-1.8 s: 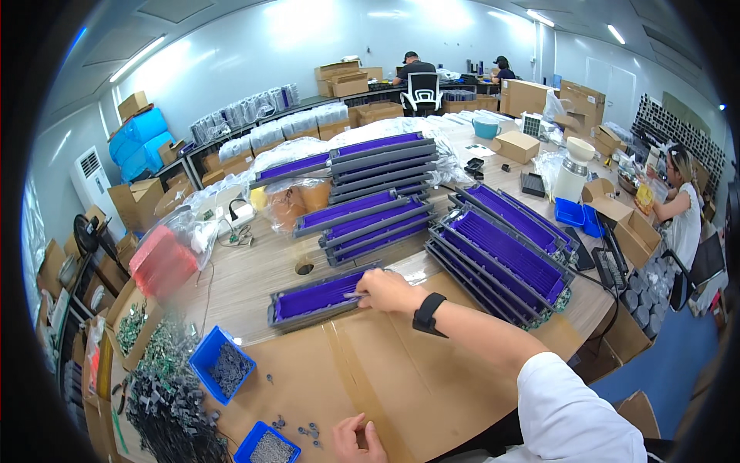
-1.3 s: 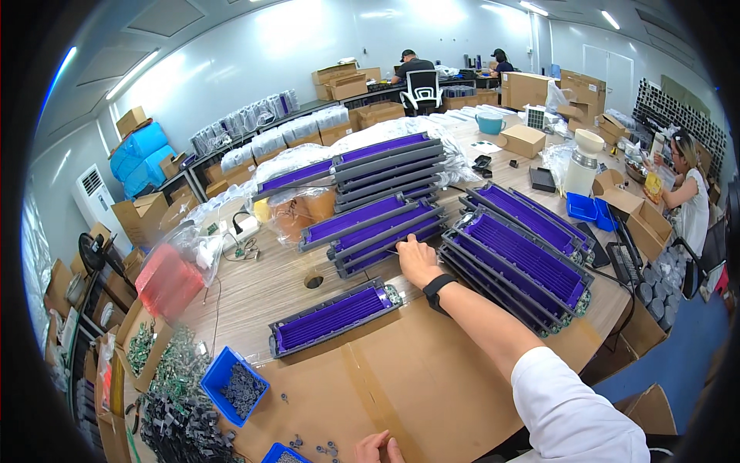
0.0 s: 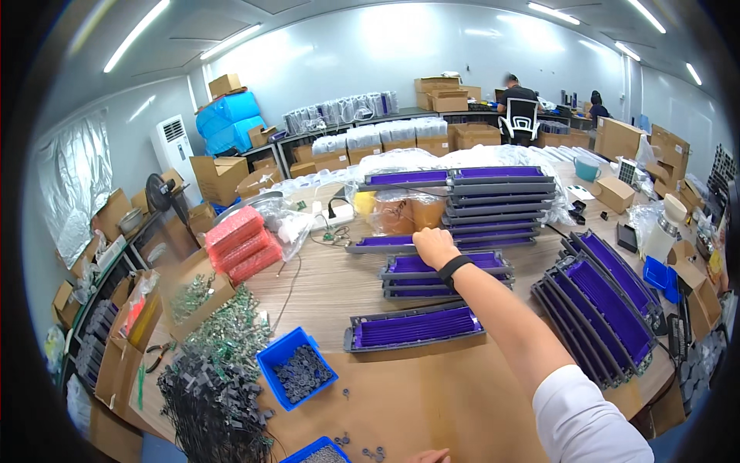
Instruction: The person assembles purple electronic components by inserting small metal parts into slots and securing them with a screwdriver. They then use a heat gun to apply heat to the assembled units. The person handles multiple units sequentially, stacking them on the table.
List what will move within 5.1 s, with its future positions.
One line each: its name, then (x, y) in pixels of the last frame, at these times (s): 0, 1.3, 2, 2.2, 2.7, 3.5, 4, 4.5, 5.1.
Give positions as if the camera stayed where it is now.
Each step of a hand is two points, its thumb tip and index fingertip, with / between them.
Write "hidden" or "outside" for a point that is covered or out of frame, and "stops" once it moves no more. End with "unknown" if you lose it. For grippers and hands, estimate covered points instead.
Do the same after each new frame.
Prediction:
purple and gray grille housing: (407, 243) (461, 402) (461, 402) (461, 402) (461, 402) (466, 414) (461, 458) outside outside
purple and gray grille housing: (445, 264) (445, 264) (445, 264) (445, 264) (443, 275) (465, 361) (473, 366) stops
metal tweezers: hidden (486, 289) (470, 292) (479, 297) (452, 286) (487, 373) (464, 430) (394, 443) (389, 433)
left hand: (447, 458)/(445, 450) outside/(459, 457) outside/(460, 454) outside/(461, 454) outside/(460, 457) (459, 455)/(455, 434) outside outside/(290, 449) outside
right hand: (422, 244)/(423, 245) (498, 297)/(498, 294) (486, 301)/(477, 297) (493, 303)/(483, 296) (468, 285)/(466, 282) (502, 372)/(497, 368) (475, 435)/(477, 424) (410, 448)/(405, 440) (407, 439)/(393, 434)

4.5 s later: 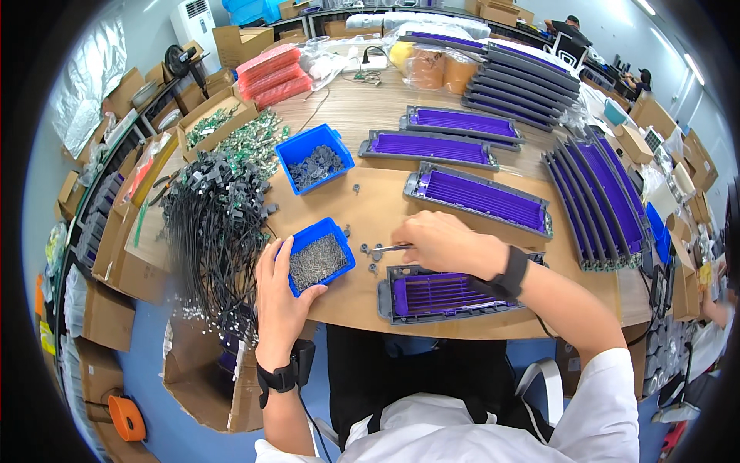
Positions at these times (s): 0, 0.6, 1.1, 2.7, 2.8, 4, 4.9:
purple and gray grille housing: (457, 292) (457, 292) (468, 293) (467, 297) (468, 297) (478, 294) (618, 170)
metal tweezers: (393, 248) (391, 236) (406, 274) (415, 276) (416, 275) (487, 271) hidden
left hand: (314, 291)/(288, 239) (372, 291)/(372, 270) (401, 283)/(403, 265) (402, 284)/(403, 274) (402, 284)/(403, 273) (392, 278)/(389, 256) (386, 285)/(381, 269)
right hand: (409, 256)/(405, 246) (407, 246)/(394, 239) (428, 275)/(412, 267) (453, 286)/(443, 279) (452, 287)/(442, 279) (505, 279)/(506, 262) (626, 166)/(633, 161)

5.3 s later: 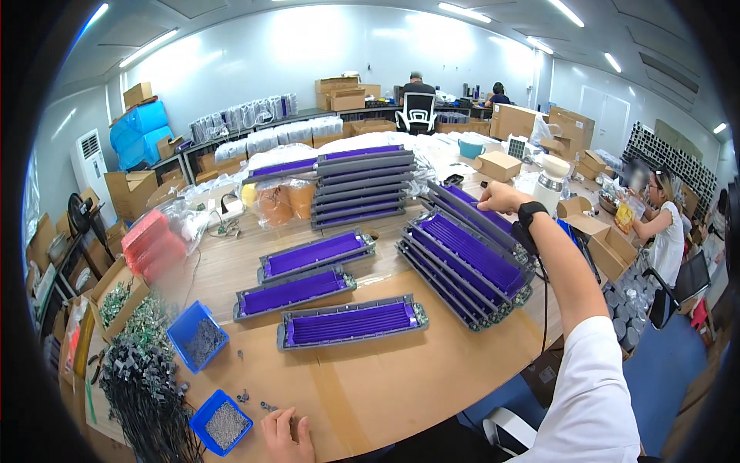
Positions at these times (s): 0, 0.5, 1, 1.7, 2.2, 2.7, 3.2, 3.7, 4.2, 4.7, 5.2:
purple and gray grille housing: (351, 323) (347, 321) (373, 391) (370, 402) (369, 399) (371, 401) (365, 403) (372, 403) (374, 402) (477, 247) (472, 245)
metal tweezers: hidden (359, 332) (394, 399) (305, 403) (318, 397) (316, 401) (325, 400) (328, 400) (330, 360) (333, 320) (336, 283)
left hand: (305, 421)/(292, 409) (308, 420)/(296, 411) (297, 421)/(285, 415) (308, 418)/(299, 418) (307, 410)/(288, 393) (318, 406)/(313, 398) (317, 407)/(311, 402) (319, 410)/(313, 403) (317, 404)/(304, 391) (308, 407)/(299, 398) (312, 414)/(300, 405)
right hand: (479, 208)/(483, 204) (374, 333)/(371, 325) (414, 399)/(410, 391) (307, 418)/(315, 418) (335, 387)/(327, 381) (333, 397)/(323, 390) (335, 395)/(321, 390) (360, 390)/(350, 391) (380, 385)/(368, 372) (473, 230)/(479, 215) (347, 293)/(343, 277)

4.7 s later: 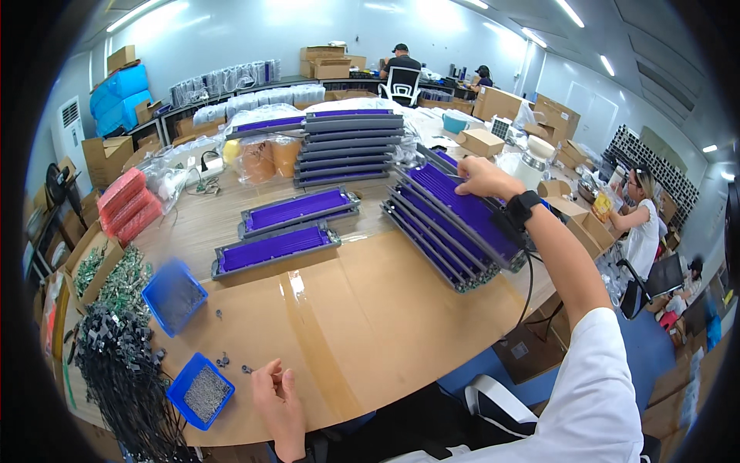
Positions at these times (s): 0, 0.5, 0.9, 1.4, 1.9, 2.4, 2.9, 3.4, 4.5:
purple and gray grille housing: (275, 249) (275, 249) (275, 249) (283, 308) (311, 267) (326, 289) stops
purple and gray grille housing: (298, 208) (298, 208) (297, 223) (335, 281) (310, 326) (327, 342) (335, 351) (329, 352) (354, 363)
purple and gray grille housing: (302, 221) (302, 221) (302, 221) (302, 221) (302, 221) (289, 216) (294, 246) (298, 265) (298, 265)
metal tweezers: (314, 276) (318, 238) (297, 248) (343, 309) (327, 280) (304, 226) (313, 244) (325, 327) (284, 353)
left hand: (288, 373)/(278, 363) (292, 381)/(280, 371) (296, 375)/(285, 368) (291, 376)/(269, 360) (309, 379)/(301, 362) (323, 386)/(321, 380) (326, 388)/(323, 383) (268, 423)/(255, 416) (289, 376)/(272, 362)
right hand: (457, 193)/(463, 179) (329, 249)/(324, 233) (308, 256)/(310, 244) (355, 316)/(359, 305) (333, 286)/(340, 279) (312, 235)/(300, 218) (320, 253)/(316, 248) (340, 334)/(328, 325) (301, 357)/(301, 348)

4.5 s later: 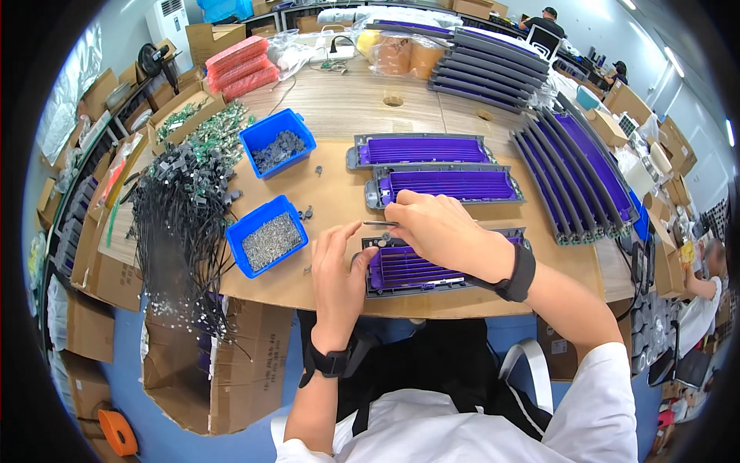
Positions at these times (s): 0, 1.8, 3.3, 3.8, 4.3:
purple and gray grille housing: (442, 263) (444, 263) (539, 196) (540, 204) (530, 199)
metal tweezers: (379, 223) (394, 244) (560, 189) (546, 188) (524, 177)
left hand: (371, 250)/(362, 228) (373, 257)/(370, 246) (303, 278)/(300, 263) (374, 258)/(371, 224) (419, 237)/(411, 178)
right hand: (395, 233)/(398, 224) (420, 245)/(422, 239) (555, 197)/(569, 188) (557, 198)/(564, 192) (540, 185)/(538, 187)

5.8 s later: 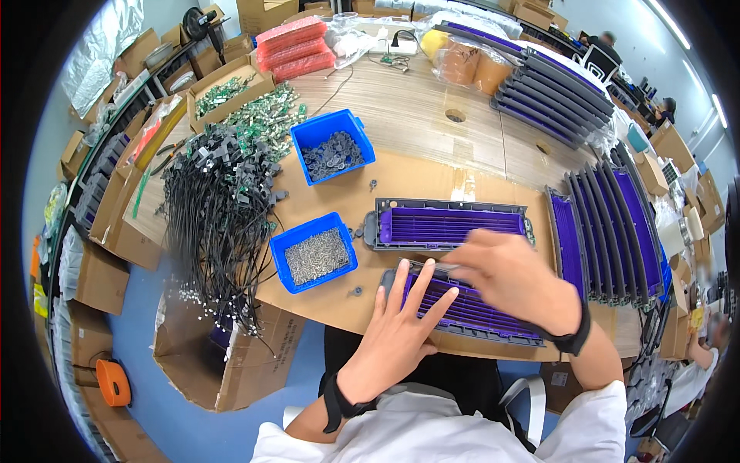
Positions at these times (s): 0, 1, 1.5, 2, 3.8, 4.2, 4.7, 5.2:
purple and gray grille housing: (468, 308) (464, 322) (470, 321) (470, 320) (593, 253) (581, 259) stops
purple and gray grille housing: (449, 226) (449, 226) (449, 226) (449, 226) (458, 226) (460, 254) (446, 294) (447, 298)
metal tweezers: (445, 267) (425, 284) (422, 295) (435, 300) hidden (593, 221) (382, 213) (387, 219)
small gray plastic cap: (357, 233) (357, 233) (357, 233) (357, 233) (357, 233) (357, 233) (357, 233) (382, 227)
left hand: (429, 345)/(449, 295) (409, 344)/(411, 325) (411, 297)/(416, 281) (414, 295)/(415, 284) (413, 276)/(414, 244) (416, 295)/(414, 271) (416, 334)/(419, 319) (386, 306)/(386, 292)
right hand: (463, 278)/(460, 263) (429, 288)/(431, 282) (438, 291)/(435, 287) (452, 300)/(439, 293) (595, 231)/(607, 232) (592, 230)/(604, 223) (389, 225)/(385, 216) (392, 227)/(396, 223)

